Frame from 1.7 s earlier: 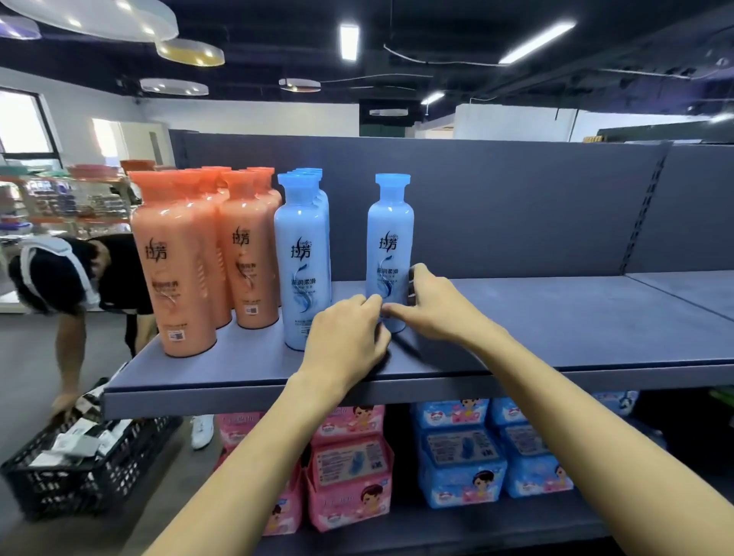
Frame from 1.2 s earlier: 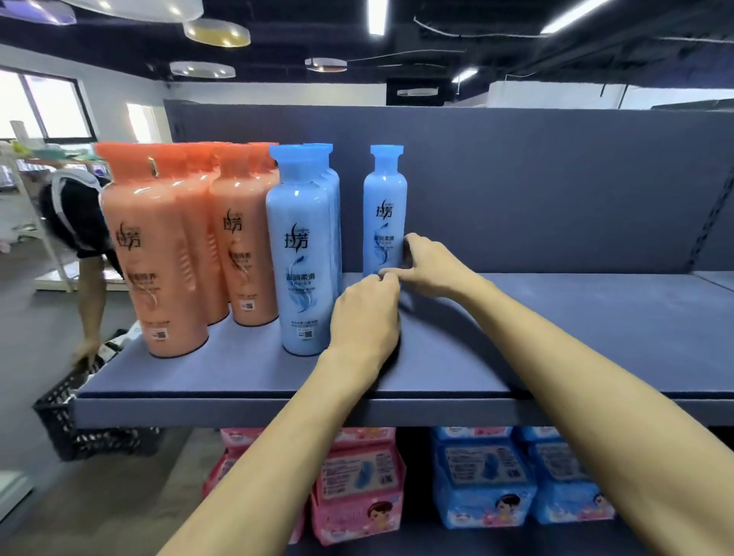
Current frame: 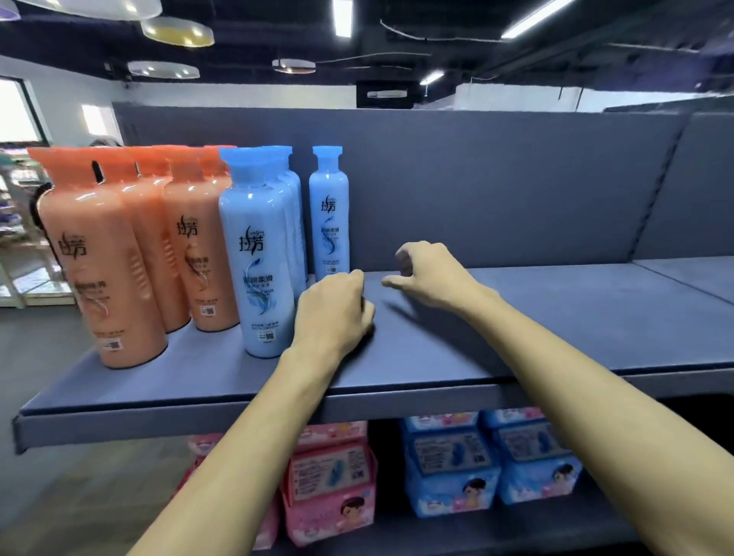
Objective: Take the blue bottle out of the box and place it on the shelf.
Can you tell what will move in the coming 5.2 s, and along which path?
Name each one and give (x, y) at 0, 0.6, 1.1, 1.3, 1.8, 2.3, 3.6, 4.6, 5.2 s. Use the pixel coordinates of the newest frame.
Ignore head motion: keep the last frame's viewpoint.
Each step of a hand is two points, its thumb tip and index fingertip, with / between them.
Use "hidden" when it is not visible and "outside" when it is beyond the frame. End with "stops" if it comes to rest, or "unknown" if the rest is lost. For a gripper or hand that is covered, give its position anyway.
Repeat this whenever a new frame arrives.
blue shampoo bottle: hidden hidden outside outside outside outside outside (464, 270) (450, 266)
left hand: (360, 294)/(352, 295) (384, 352)/(379, 343) (416, 528)/(412, 510) outside outside outside (461, 555)/(456, 537) (428, 310)/(420, 303) (404, 321)/(395, 318)
right hand: (383, 280)/(399, 258) (432, 337)/(449, 298) (463, 502)/(477, 453) outside/(488, 541) outside outside outside/(534, 512) (453, 242)/(468, 222) (434, 350)/(464, 316)

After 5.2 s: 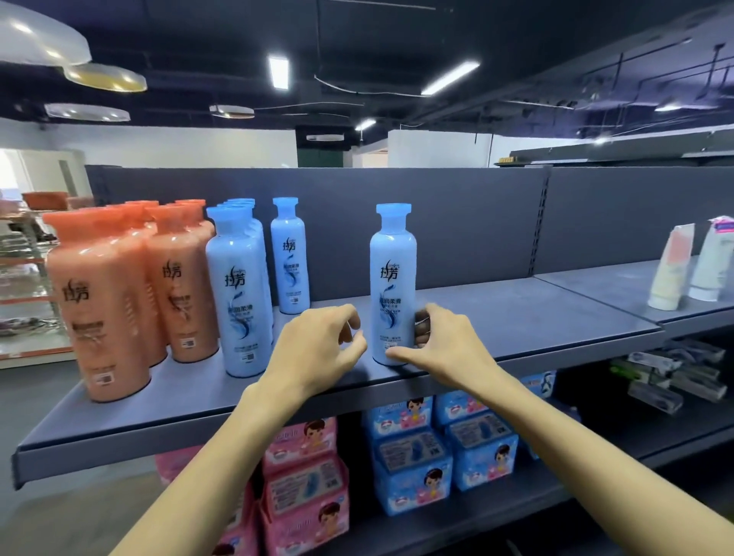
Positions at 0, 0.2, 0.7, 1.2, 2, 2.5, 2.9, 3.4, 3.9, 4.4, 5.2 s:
blue shampoo bottle: (392, 285) (369, 281) (323, 264) (294, 259) stops
left hand: (362, 331)/(355, 330) (337, 334)/(328, 332) (322, 322)/(313, 328) (315, 320)/(309, 325) (327, 325)/(315, 331) (374, 337)/(349, 330) (409, 381)/(380, 375) (446, 522)/(424, 499) outside outside outside
right hand: (387, 354)/(408, 325) (369, 347)/(381, 325) (327, 325)/(340, 311) (305, 317)/(316, 307) (334, 322)/(349, 298) (376, 330)/(388, 298) (419, 376)/(424, 335) (462, 509)/(467, 483) outside outside outside

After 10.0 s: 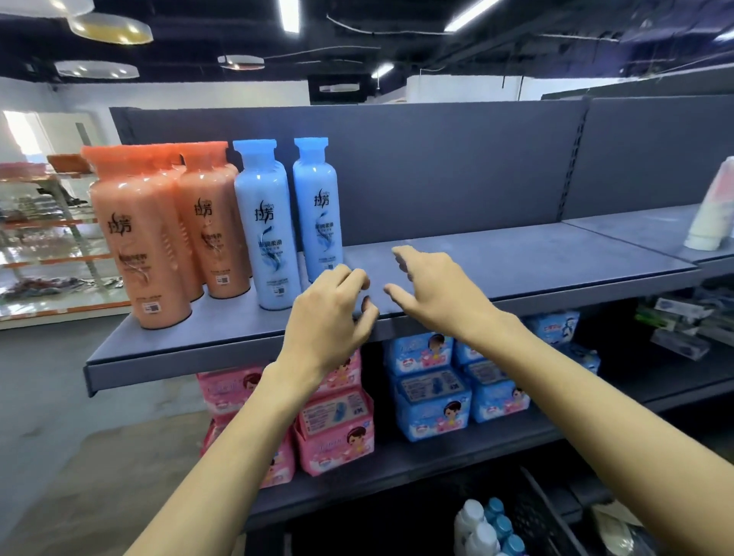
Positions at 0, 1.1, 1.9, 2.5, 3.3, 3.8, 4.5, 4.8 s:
blue shampoo bottle: hidden outside outside (481, 555) (430, 355) (380, 214) (350, 222) (348, 223)
left hand: (366, 299)/(362, 290) outside outside outside (384, 347)/(382, 344) (338, 259)/(333, 259) (312, 266)/(305, 270) (306, 284)/(299, 288)
right hand: (387, 287)/(398, 256) outside outside outside/(488, 532) (433, 338)/(433, 308) (376, 187)/(381, 170) (343, 191)/(348, 184) (334, 273)/(371, 249)

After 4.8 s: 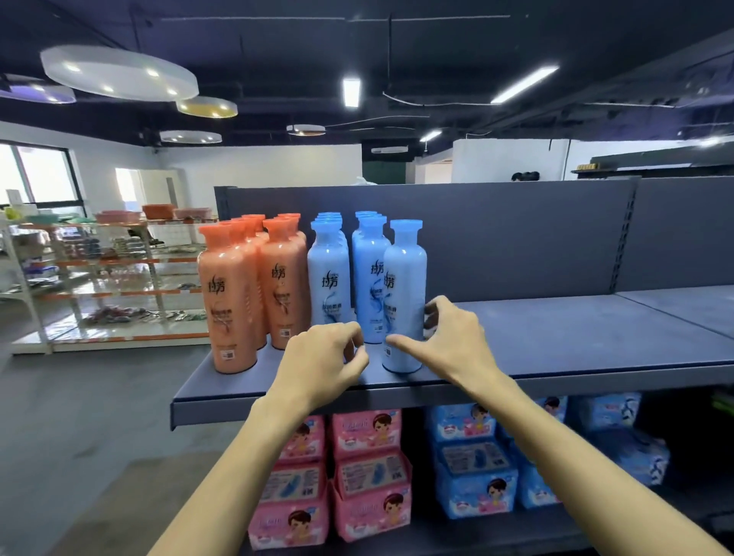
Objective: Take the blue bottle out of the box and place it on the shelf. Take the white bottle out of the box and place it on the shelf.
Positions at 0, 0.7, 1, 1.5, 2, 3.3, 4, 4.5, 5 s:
blue shampoo bottle: (404, 297) (381, 292) (379, 291) stops
left hand: (362, 347)/(355, 350) (359, 345)/(352, 348) (358, 345)/(350, 347) (370, 344)/(361, 349) (373, 347)/(367, 352) outside outside outside outside
right hand: (387, 339)/(421, 318) (374, 339)/(399, 323) (375, 337)/(395, 325) (374, 339)/(393, 327) (391, 351)/(416, 334) outside outside outside outside

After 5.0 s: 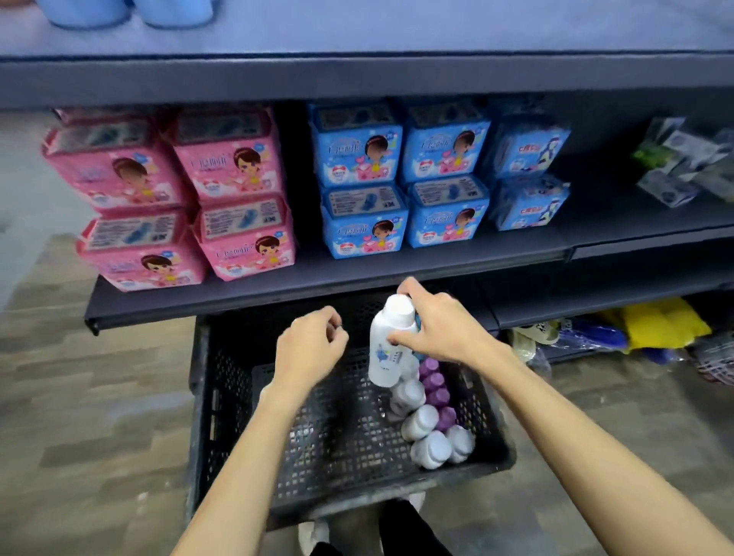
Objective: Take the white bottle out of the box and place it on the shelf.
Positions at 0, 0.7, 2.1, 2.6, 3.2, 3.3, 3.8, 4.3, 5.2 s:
white bottle with flower label: (390, 342) outside outside outside outside outside outside outside outside
left hand: (340, 332)/(339, 330) outside outside outside outside outside outside outside (349, 39)/(333, 46)
right hand: (390, 338)/(404, 304) outside outside outside outside outside outside outside outside

